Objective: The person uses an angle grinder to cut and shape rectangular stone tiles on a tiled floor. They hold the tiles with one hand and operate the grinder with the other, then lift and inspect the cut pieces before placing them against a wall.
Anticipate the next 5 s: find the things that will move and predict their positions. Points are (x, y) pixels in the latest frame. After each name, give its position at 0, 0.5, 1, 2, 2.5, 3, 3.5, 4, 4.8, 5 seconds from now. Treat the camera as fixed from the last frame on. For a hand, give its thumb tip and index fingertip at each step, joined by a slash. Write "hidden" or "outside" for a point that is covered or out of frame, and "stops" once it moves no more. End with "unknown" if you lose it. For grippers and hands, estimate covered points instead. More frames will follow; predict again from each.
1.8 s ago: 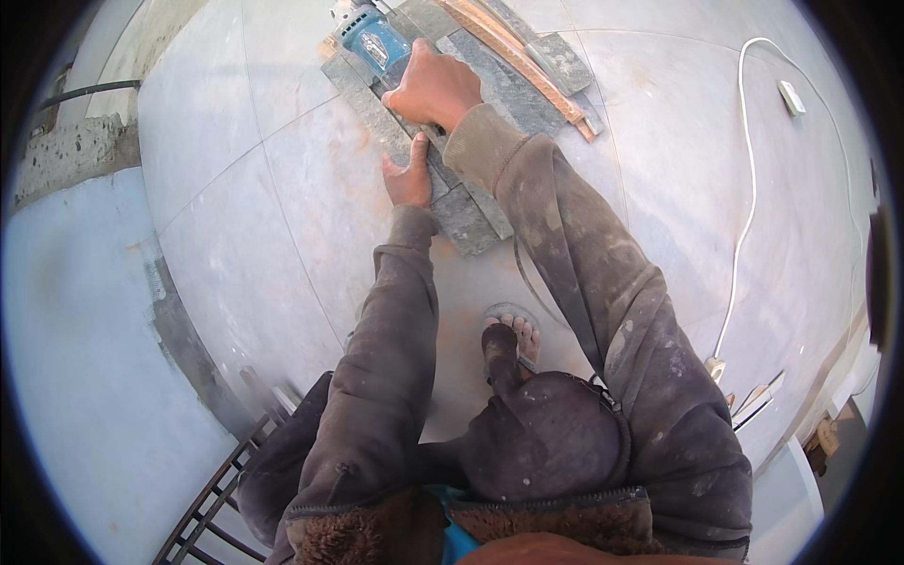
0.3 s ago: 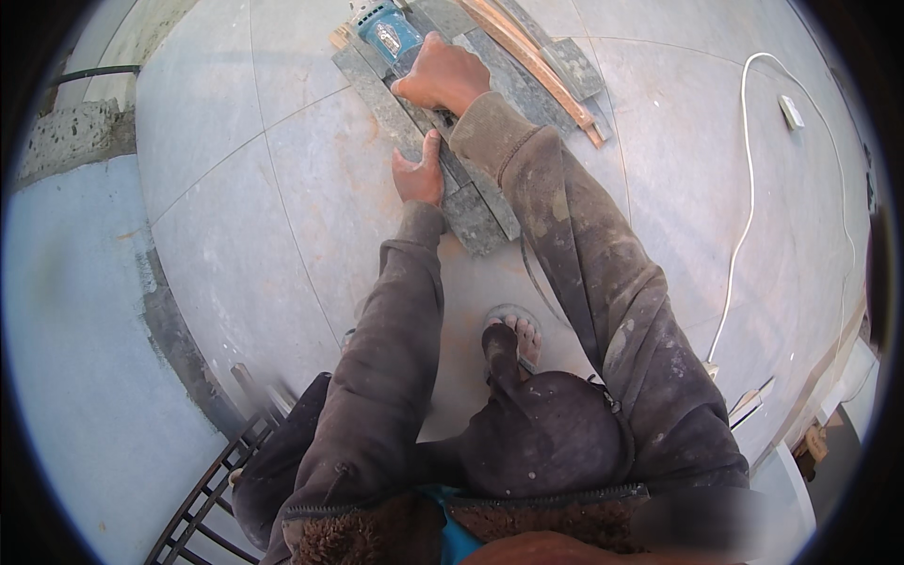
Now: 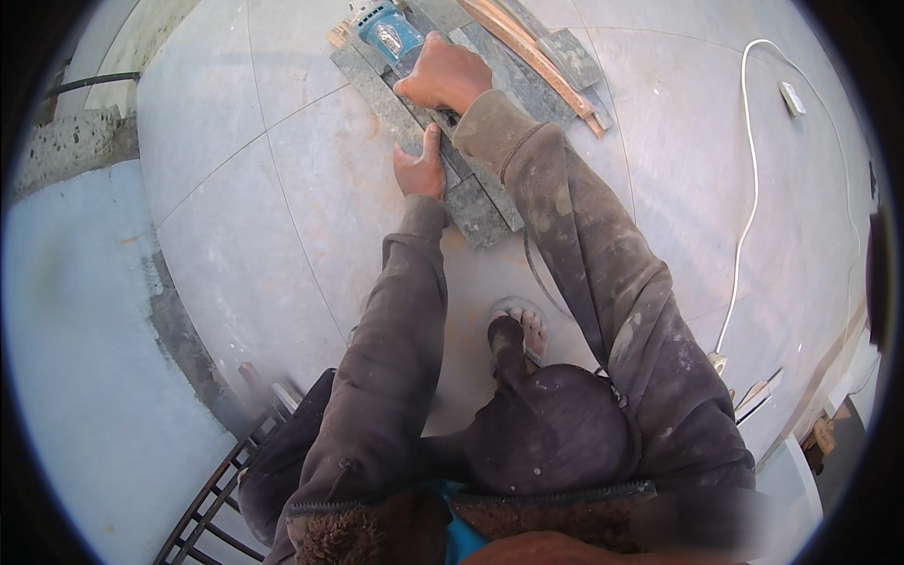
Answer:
blue angle grinder: (393, 38) (396, 41) (403, 46) (414, 59) (421, 65) (427, 72) (437, 82) (443, 91) (457, 114) (461, 119)
left hand: (435, 123)/(393, 145) (433, 122)/(391, 145) (433, 122)/(394, 141) (428, 119)/(388, 140) (427, 118)/(387, 138) (425, 115)/(387, 134) (427, 112)/(392, 130) (423, 109)/(383, 132) (417, 107)/(378, 130) (415, 107)/(380, 130)
right hand: (410, 87)/(436, 52) (415, 93)/(440, 60) (418, 97)/(447, 66) (428, 112)/(459, 79) (433, 123)/(465, 86) (444, 133)/(472, 99) (452, 142)/(481, 107) (466, 152)/(486, 118) (476, 177)/(495, 143) (478, 182)/(497, 147)

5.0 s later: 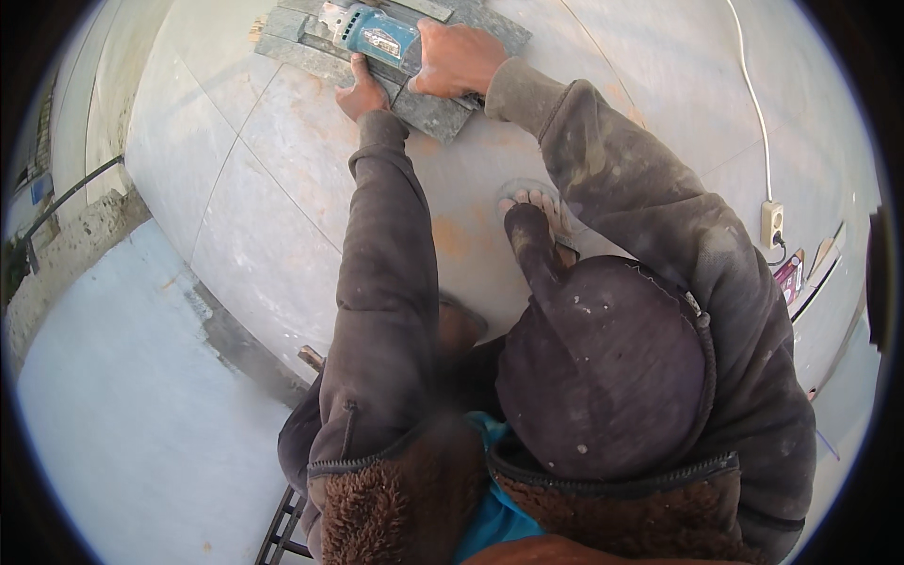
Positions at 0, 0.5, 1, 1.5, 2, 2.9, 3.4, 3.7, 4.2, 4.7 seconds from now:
blue angle grinder: (381, 37) (390, 40) (402, 44) (415, 52) (427, 58) (443, 66) (453, 69) (421, 66) (315, 26) (289, 8)
right hand: (424, 80)/(431, 45) (430, 83)/(441, 42) (445, 91)/(453, 54) (457, 96)/(465, 63) (469, 107)/(476, 60) (488, 116)/(494, 70) (497, 122)/(500, 66) (474, 123)/(477, 63) (355, 58)/(365, 24) (318, 37)/(332, 3)

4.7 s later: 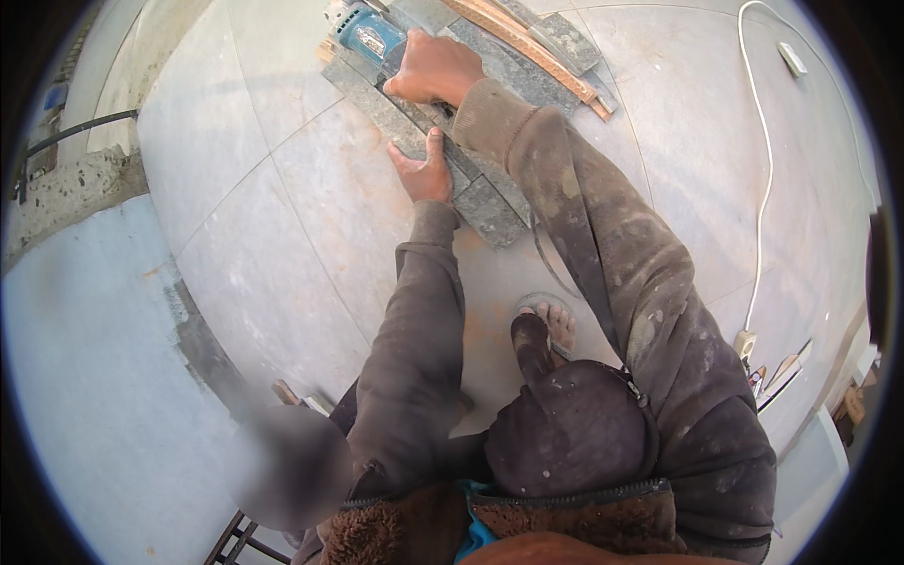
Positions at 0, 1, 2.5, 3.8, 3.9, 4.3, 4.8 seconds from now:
right hand: (394, 86)/(417, 50) (400, 90)/(424, 55) (409, 89)/(428, 52) (419, 91)/(431, 71) (419, 91)/(429, 75) (416, 89)/(429, 79) (412, 89)/(423, 82)

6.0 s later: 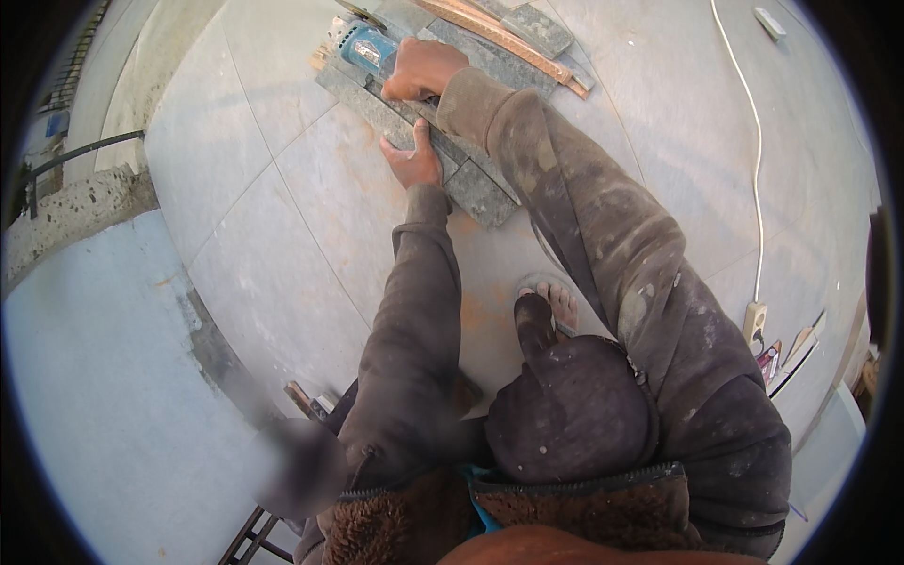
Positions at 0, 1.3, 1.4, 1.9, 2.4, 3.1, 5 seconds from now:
blue angle grinder: (370, 51) (373, 53) (372, 52) (376, 54) (384, 59) (380, 56) (387, 60)
right hand: (398, 90)/(411, 81) (399, 95)/(417, 80) (398, 94)/(415, 77) (400, 96)/(420, 81) (411, 101)/(427, 85) (406, 101)/(422, 77) (414, 105)/(426, 90)

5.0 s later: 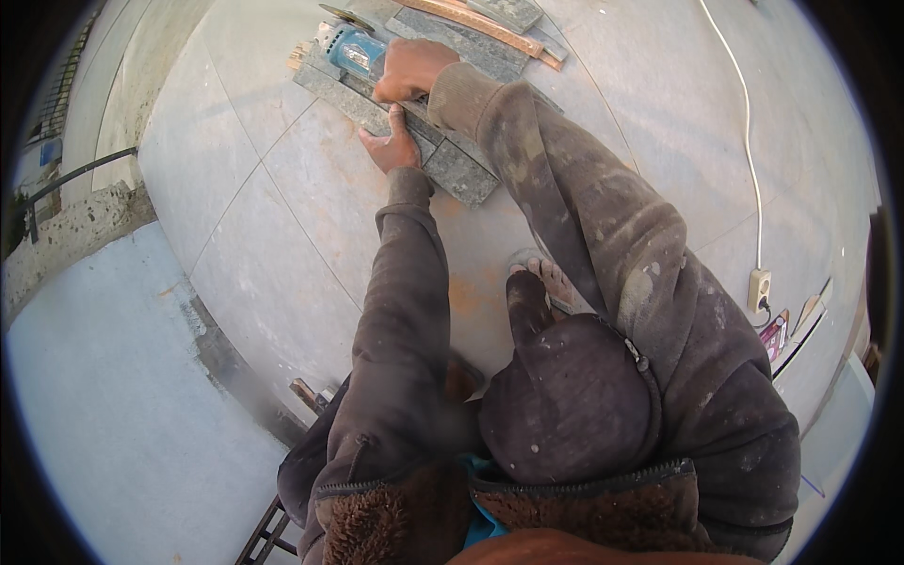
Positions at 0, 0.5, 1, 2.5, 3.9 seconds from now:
blue angle grinder: (359, 54) (360, 53) (372, 62) (373, 61) (385, 68)
right hand: (388, 94)/(401, 78) (390, 91)/(401, 77) (410, 98)/(421, 84) (409, 103)/(419, 87) (418, 115)/(434, 90)

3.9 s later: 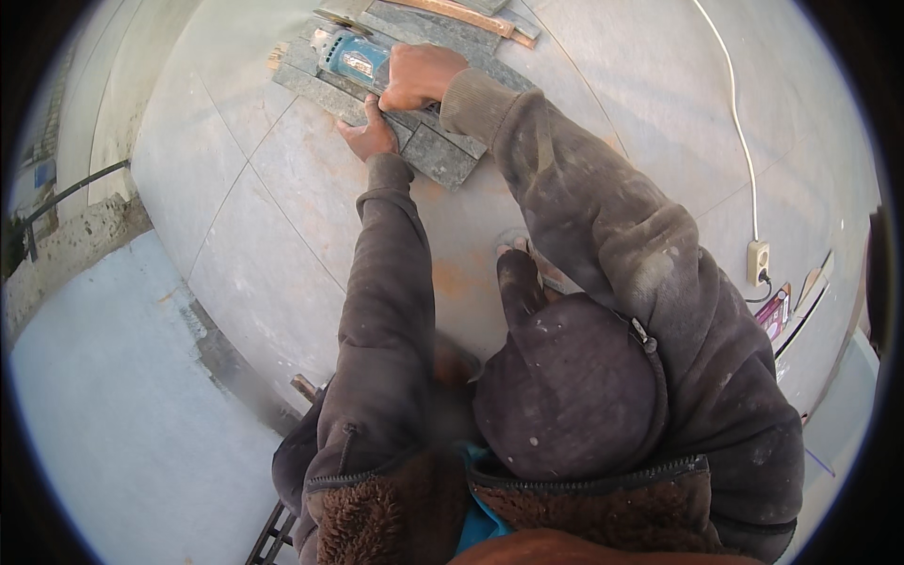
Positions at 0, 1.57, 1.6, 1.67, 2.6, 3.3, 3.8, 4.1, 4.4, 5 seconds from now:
blue angle grinder: (357, 61) (366, 71) (366, 70) (368, 69) (365, 62) (379, 70) (371, 65) (367, 64) (363, 63) (378, 70)
right hand: (392, 103)/(408, 78) (403, 111)/(418, 85) (402, 112)/(417, 85) (402, 110)/(417, 82) (402, 103)/(413, 77) (421, 112)/(430, 86) (406, 107)/(419, 80) (403, 106)/(416, 76) (389, 104)/(409, 80) (418, 112)/(427, 86)

